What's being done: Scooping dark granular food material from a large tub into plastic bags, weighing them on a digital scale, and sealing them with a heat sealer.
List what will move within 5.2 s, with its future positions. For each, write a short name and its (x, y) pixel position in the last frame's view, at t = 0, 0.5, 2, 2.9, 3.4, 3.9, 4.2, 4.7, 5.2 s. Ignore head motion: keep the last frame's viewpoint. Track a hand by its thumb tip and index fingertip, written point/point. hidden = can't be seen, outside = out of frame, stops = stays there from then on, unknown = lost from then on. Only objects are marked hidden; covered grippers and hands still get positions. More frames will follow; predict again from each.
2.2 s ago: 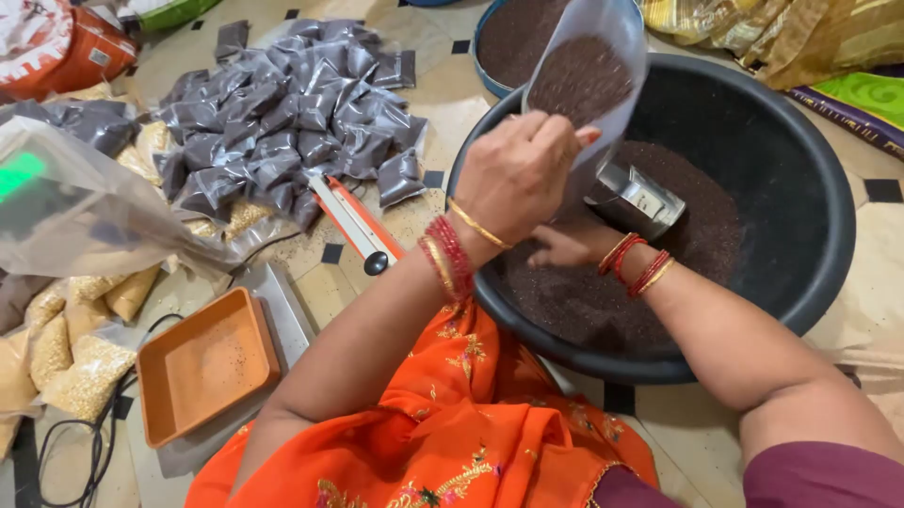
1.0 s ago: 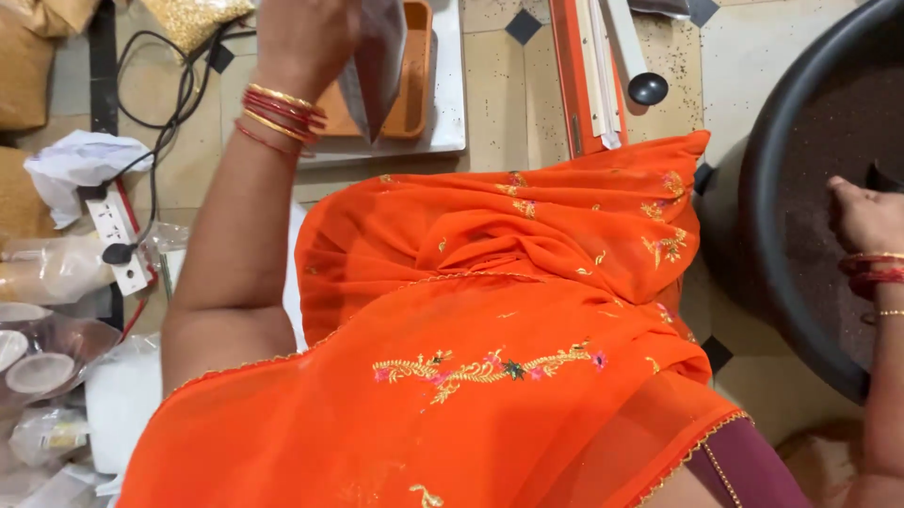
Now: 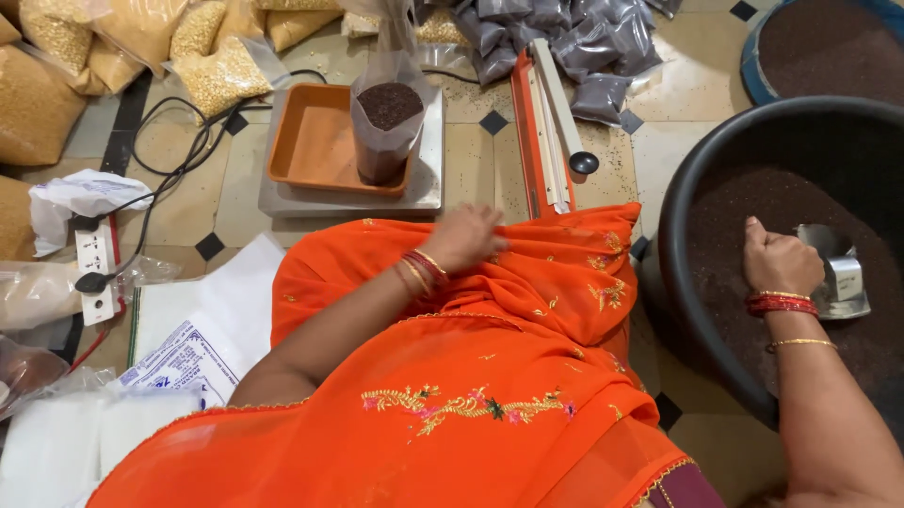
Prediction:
left hand: (505, 244)/(490, 226) (527, 262)/(499, 239) (547, 308)/(499, 292) (531, 218)/(532, 212) (526, 216)/(518, 221) (522, 217)/(528, 215) (517, 223)/(514, 222) (516, 224)/(507, 223) (514, 221)/(506, 219)
right hand: (752, 220)/(757, 249) (786, 212)/(787, 214) (588, 286)/(602, 305) (441, 122)/(445, 122) (372, 89)/(369, 72) (369, 16)/(376, 24) outside (698, 213)/(701, 211) (707, 179)/(700, 182)

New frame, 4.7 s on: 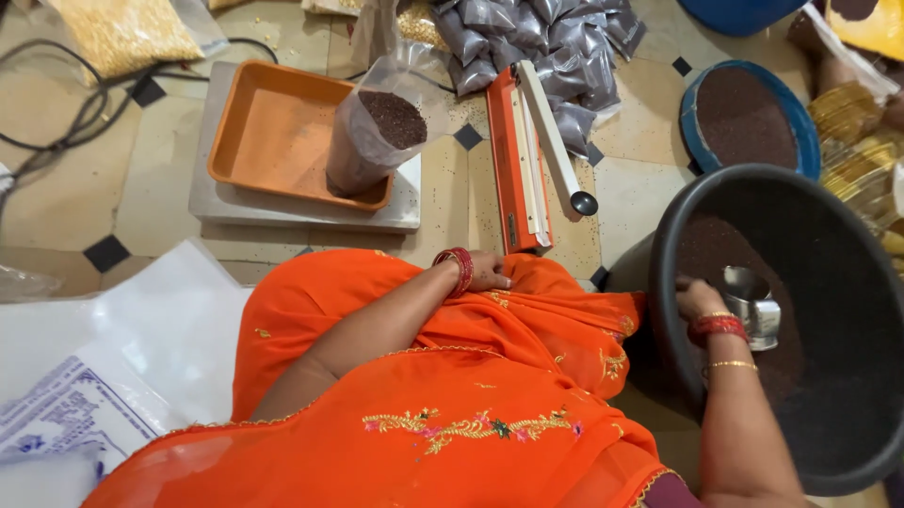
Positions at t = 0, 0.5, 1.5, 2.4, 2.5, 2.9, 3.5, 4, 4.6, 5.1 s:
clear plastic bag of dark seeds: (376, 138) (376, 138) (376, 138) (376, 138) (376, 138) (376, 138) (392, 138) (388, 134) (508, 225) (490, 212)
orange and white heat sealer: (525, 158) (525, 158) (525, 158) (540, 156) (542, 154) (549, 161) (555, 165) (561, 181) stops
left hand: (510, 287)/(495, 279) (508, 283)/(495, 275) (527, 284)/(518, 277) (527, 292)/(509, 287) (525, 295)/(506, 291) (511, 294)/(500, 287) (411, 183)/(390, 138) (407, 98)/(381, 108) (548, 199)/(520, 197) (476, 194)/(477, 182)
right hand: (668, 288)/(667, 283) (682, 262)/(676, 263) (462, 206)/(463, 197) (535, 234)/(574, 196) (542, 234)/(578, 196) (549, 241)/(588, 200) (540, 230)/(574, 201) (514, 247)/(529, 202) (622, 187)/(581, 180) (550, 202)/(552, 201)

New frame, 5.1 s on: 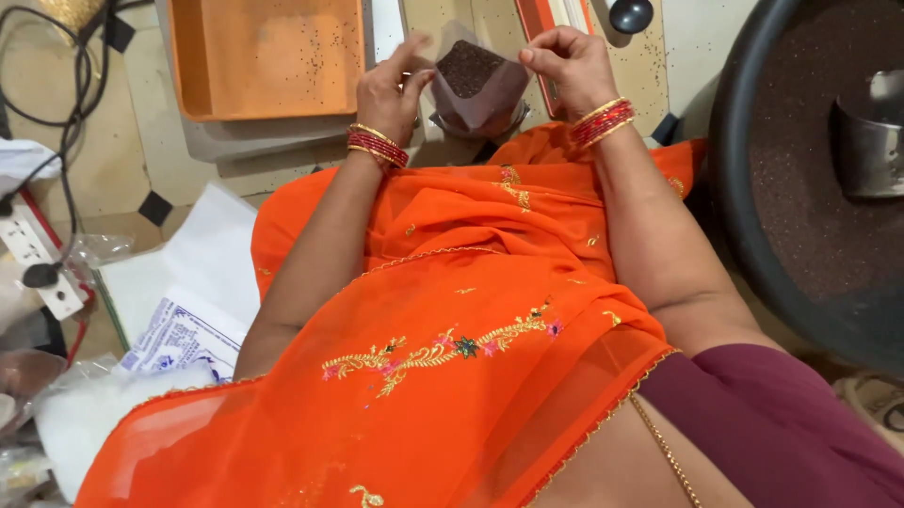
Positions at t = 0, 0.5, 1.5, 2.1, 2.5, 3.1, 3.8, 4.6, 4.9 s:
clear plastic bag of dark seeds: (475, 87) (475, 89) (462, 103) (458, 103) (483, 85) (490, 65) stops
orange and white heat sealer: (558, 21) (558, 21) (558, 21) (558, 21) (558, 21) (558, 21) (558, 21) (555, 41) (529, 14)
left hand: (431, 69)/(428, 53) (414, 42)/(413, 52) (409, 46)/(416, 57) (399, 22)/(403, 25) (494, 146)/(497, 131) (476, 133)/(474, 115) (479, 138)/(475, 114) (483, 147)/(479, 121) (479, 158)/(477, 123)
right hand: (524, 54)/(528, 51) (534, 51)/(538, 62) (469, 75)/(489, 58) (477, 59)/(491, 58) (528, 40)/(538, 43) (557, 20)/(568, 30) (576, 8)/(594, 3) (595, 19)/(603, 42) (593, 23)/(598, 52)

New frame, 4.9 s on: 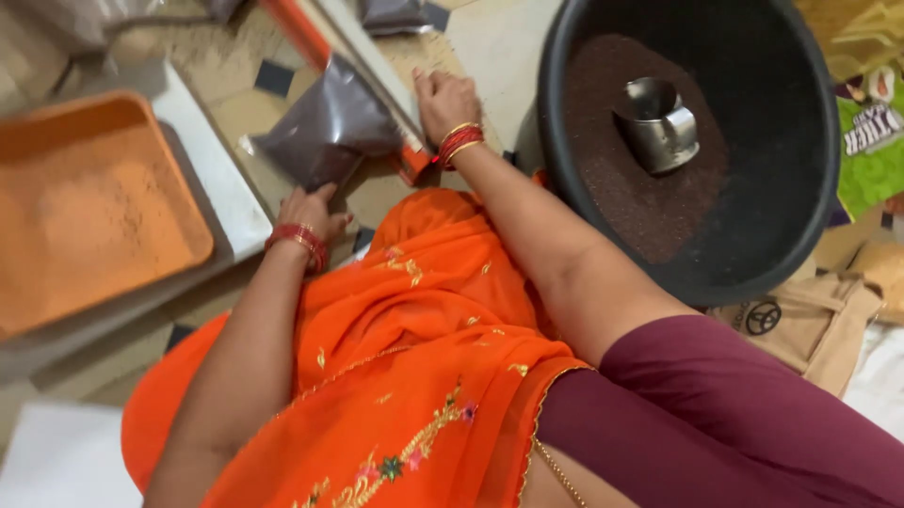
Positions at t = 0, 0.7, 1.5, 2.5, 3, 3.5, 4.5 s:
clear plastic bag of dark seeds: (331, 127) (331, 127) (331, 127) (332, 126) (333, 129) (330, 128) (391, 267)
orange and white heat sealer: (353, 71) (361, 49) (366, 63) (357, 53) stops
left hand: (349, 217)/(334, 181) (478, 195)/(401, 54) (311, 188)/(315, 162) (321, 179)/(331, 165) (312, 191)/(322, 162) (304, 179)/(307, 160) (347, 259)/(357, 192)
right hand: (418, 69)/(429, 91) (431, 71)/(437, 93) (448, 57)/(440, 73) (373, 128)/(387, 96) (338, 154)/(353, 149) (381, 112)/(378, 151) (431, 145)/(424, 173)

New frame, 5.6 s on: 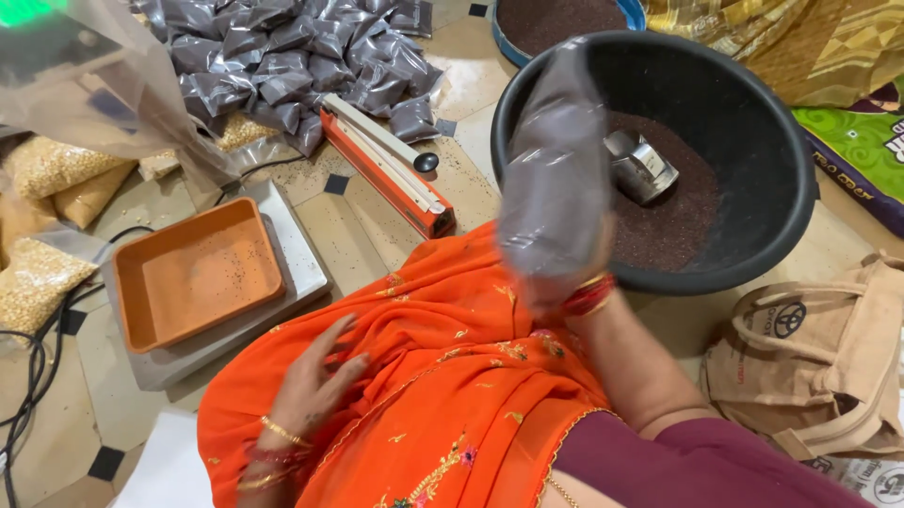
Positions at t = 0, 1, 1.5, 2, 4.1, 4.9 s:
clear plastic bag of dark seeds: (557, 176) (819, 179) hidden hidden hidden hidden
empty clear plastic bag: hidden hidden hidden hidden (142, 485) (374, 274)
left hand: (369, 360)/(354, 314) (282, 380)/(257, 362) (289, 380)/(264, 364) (295, 373)/(274, 359) (139, 500)/(156, 507) (382, 300)/(382, 284)
right hand: (592, 181)/(537, 170) outside/(892, 156) unknown

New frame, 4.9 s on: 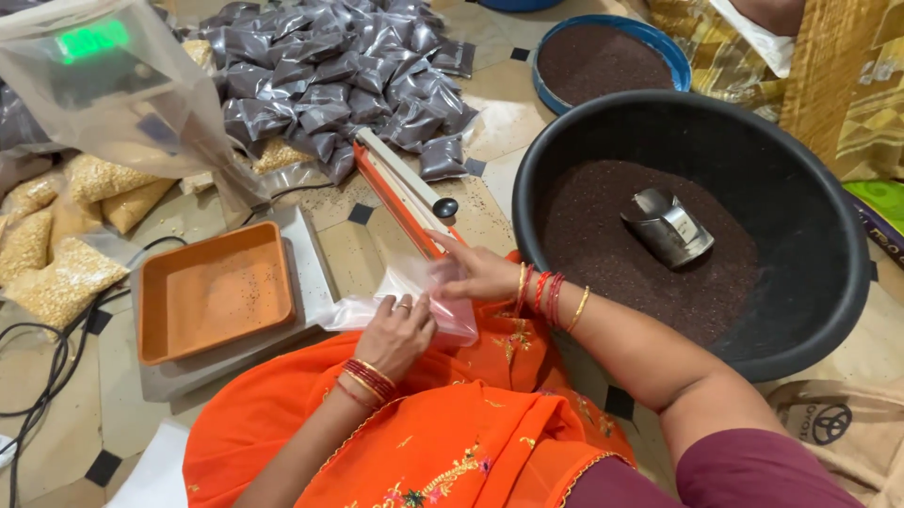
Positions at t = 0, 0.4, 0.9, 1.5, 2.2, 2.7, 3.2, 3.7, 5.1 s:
empty clear plastic bag: (412, 302) (405, 311) (402, 305) (381, 326) (394, 316) (423, 315) (422, 257) (413, 259) (428, 302)
left hand: (418, 329)/(419, 313) (411, 332)/(411, 318) (383, 301)/(365, 263) (360, 297)/(332, 321) (436, 322)/(413, 346) (473, 327)/(449, 350) (421, 306)/(416, 305) (393, 323)/(391, 287) (411, 340)/(417, 300)
right hand: (444, 287)/(429, 226) (447, 288)/(436, 258) (447, 278)/(435, 280) (439, 271)/(437, 251) (453, 256)/(434, 224) (452, 283)/(432, 251) (471, 243)/(459, 230) (458, 258)/(446, 249) (483, 301)/(467, 285)

